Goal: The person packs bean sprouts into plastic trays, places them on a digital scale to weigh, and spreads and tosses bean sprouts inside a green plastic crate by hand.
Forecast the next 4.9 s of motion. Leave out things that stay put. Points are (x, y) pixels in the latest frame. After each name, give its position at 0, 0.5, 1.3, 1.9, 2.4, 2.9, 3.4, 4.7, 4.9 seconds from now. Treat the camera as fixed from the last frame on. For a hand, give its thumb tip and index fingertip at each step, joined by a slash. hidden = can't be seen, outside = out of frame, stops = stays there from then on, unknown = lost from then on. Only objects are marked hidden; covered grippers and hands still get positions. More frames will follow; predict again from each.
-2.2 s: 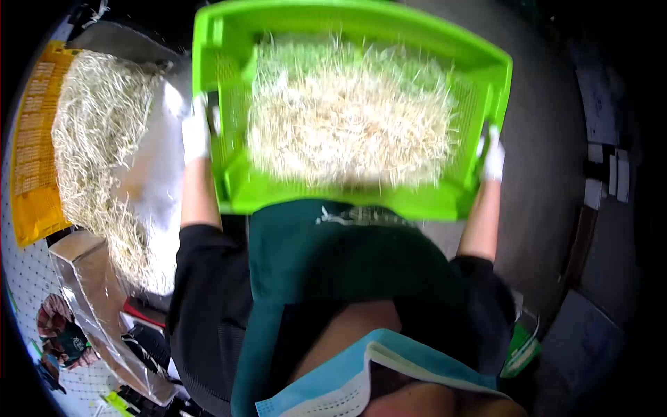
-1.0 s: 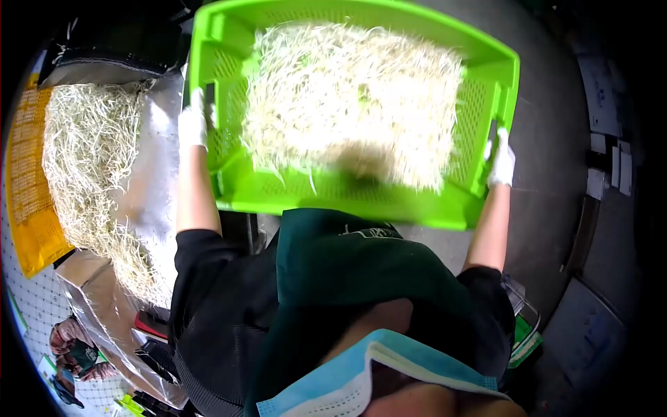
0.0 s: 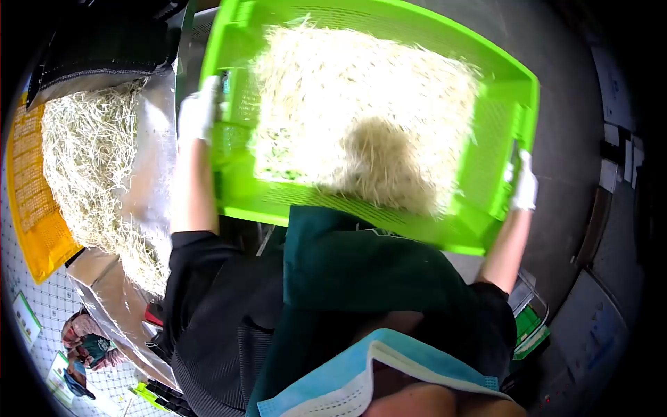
green plastic crate: (370, 123) (382, 125) (381, 117) (388, 127) (362, 132) (377, 102) (381, 113) (341, 116) (336, 115)
pile of bean sprouts: (363, 117) (378, 119) (390, 127) (435, 110) (359, 132) (381, 101) (411, 102) (349, 102) (344, 103)
left hand: (220, 70)/(224, 92) (222, 70)/(230, 90) (181, 97)/(199, 101) (96, 13)/(112, 17) (181, 58)/(184, 85) (218, 29)/(218, 49) (236, 59)/(240, 81) (217, 120)/(224, 128) (217, 122)/(223, 131)
right hand: (526, 148)/(514, 154) (532, 168)/(520, 170) (543, 153)/(528, 153) unknown

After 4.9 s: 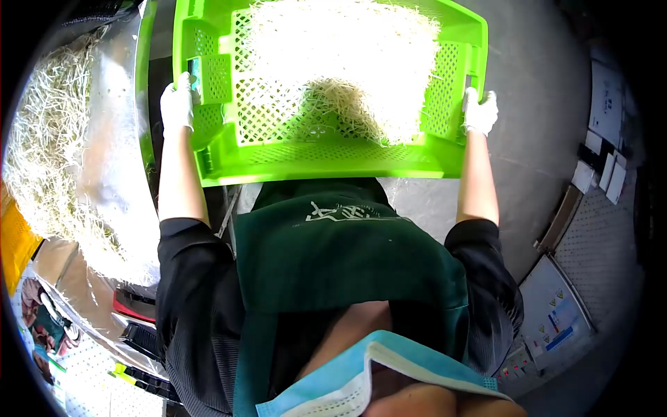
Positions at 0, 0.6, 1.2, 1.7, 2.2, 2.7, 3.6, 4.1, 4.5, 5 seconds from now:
green plastic crate: (333, 77) (306, 84) (273, 101) (275, 102) (273, 106) (279, 103) (268, 105) (273, 104) (279, 102) (284, 104)
pile of bean sprouts: (346, 65) (328, 66) (292, 79) (301, 81) (303, 84) (315, 83) (292, 90) (308, 88) (302, 90) (317, 90)
left hand: (187, 74)/(192, 85) (186, 85)/(188, 93) (187, 88)/(189, 93) stops
right hand: (468, 89)/(478, 92) (292, 119)/(292, 93) (275, 125)/(273, 97) (284, 112)/(278, 88) (264, 88)/(271, 68) (241, 116)/(247, 91) (239, 137)/(230, 119) (303, 123)/(307, 118) (296, 110)/(294, 91) (339, 114)/(338, 99)

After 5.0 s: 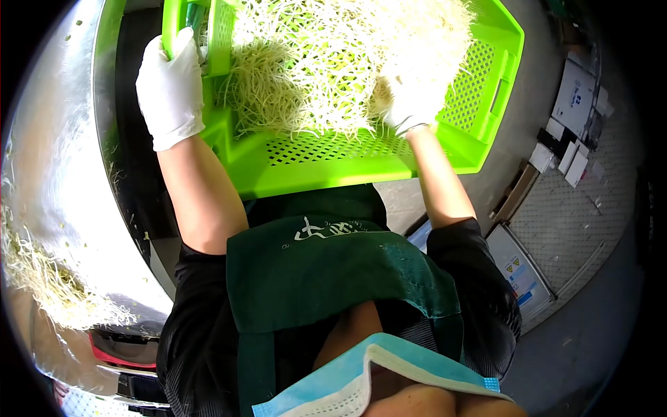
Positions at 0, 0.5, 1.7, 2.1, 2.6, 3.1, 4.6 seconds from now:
green plastic crate: (346, 73) (348, 71) (337, 54) (335, 50) (345, 53) (341, 57) (335, 63)
pile of bean sprouts: (352, 60) (353, 59) (339, 40) (340, 35) (347, 41) (346, 44) (347, 53)
right hand: (378, 93)/(378, 76) (343, 105)/(343, 78) outside (319, 12)/outside (361, 27)/outside (368, 16)/outside (347, 108)/(343, 101)

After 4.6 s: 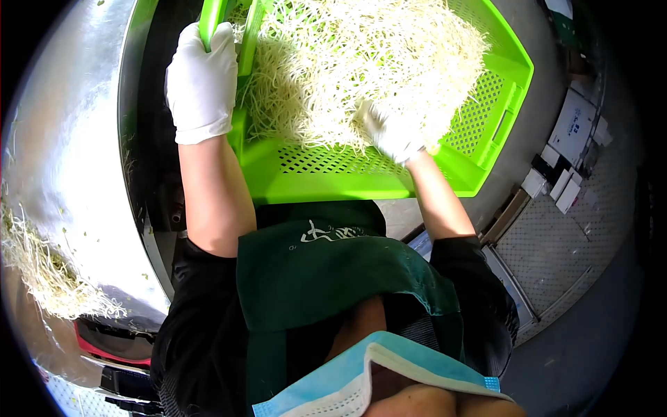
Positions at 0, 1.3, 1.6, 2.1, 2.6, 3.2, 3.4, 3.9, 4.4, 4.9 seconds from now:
green plastic crate: (363, 83) (372, 80) (377, 71) (376, 65) (380, 67) (382, 71) (383, 70) (380, 70) stops
pile of bean sprouts: (367, 71) (374, 64) (377, 59) (374, 59) (378, 57) (380, 60) (379, 57) (382, 54) (380, 56) (376, 54)
left hand: (224, 25)/(213, 33) (223, 38)/(211, 39) (228, 44)/(217, 40) (230, 49)/(217, 42) (231, 45)/(222, 38) (233, 39)/(225, 34) (236, 37)/(227, 32) (234, 40)/(223, 36) stops
right hand: (360, 125)/(356, 117) (320, 53)/(318, 31) (285, 57)/(283, 37) (350, 83)/(352, 58) (334, 81)/(327, 62) (361, 56)/(360, 34) (341, 126)/(334, 99) outside/(424, 4) (340, 45)/(347, 25) outside

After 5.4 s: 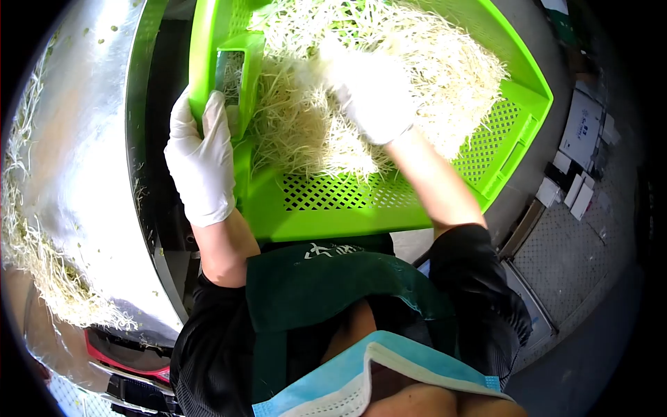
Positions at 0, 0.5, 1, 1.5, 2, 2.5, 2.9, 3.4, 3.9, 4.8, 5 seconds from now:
green plastic crate: (370, 108) (367, 111) (369, 118) (360, 114) (359, 115) (356, 116) (373, 121) (374, 125) (373, 122) (373, 115) (375, 114)
pile of bean sprouts: (375, 88) (373, 89) (373, 98) (366, 93) (369, 92) (369, 92) (378, 101) (378, 103) (375, 99) stops
left hand: (216, 97)/(206, 85) (217, 90)/(206, 79) (218, 93)/(210, 81) (216, 97)/(203, 85) (219, 95)/(206, 83) (220, 94)/(208, 81) (215, 91)/(208, 81) (217, 87)/(215, 82) (217, 83)/(212, 78) (221, 68)/(222, 74) (220, 67)/(223, 72)
right hand: (336, 80)/(328, 65) (341, 170)/(322, 146) (396, 25)/(407, 13) (428, 72)/(417, 47) (352, 154)/(346, 146) (346, 102)/(343, 93) (544, 45)/(571, 40) (414, 34)/(428, 41) (437, 71)/(442, 59) (398, 137)/(394, 105) (400, 127)/(399, 105)

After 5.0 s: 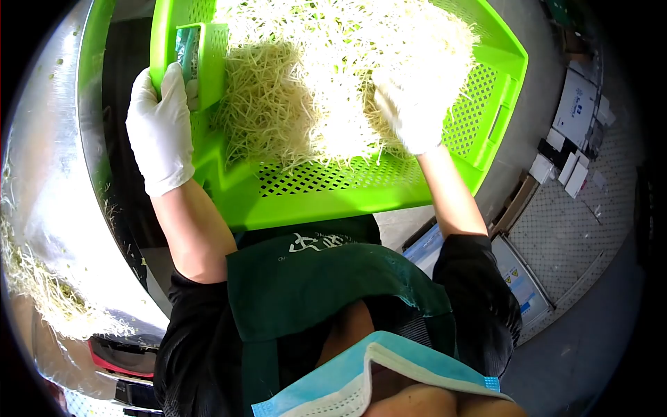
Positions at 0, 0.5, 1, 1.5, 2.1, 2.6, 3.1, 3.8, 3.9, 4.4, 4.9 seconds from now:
right hand: (378, 104)/(375, 81) (499, 15)/(508, 9) (376, 133)/(370, 105) (387, 114)/(374, 86) (428, 100)/(436, 77) (399, 56)/(396, 44) (248, 150)/(235, 101) (345, 110)/(362, 87) (322, 128)/(330, 99) (380, 114)/(388, 82) (411, 104)/(411, 89)

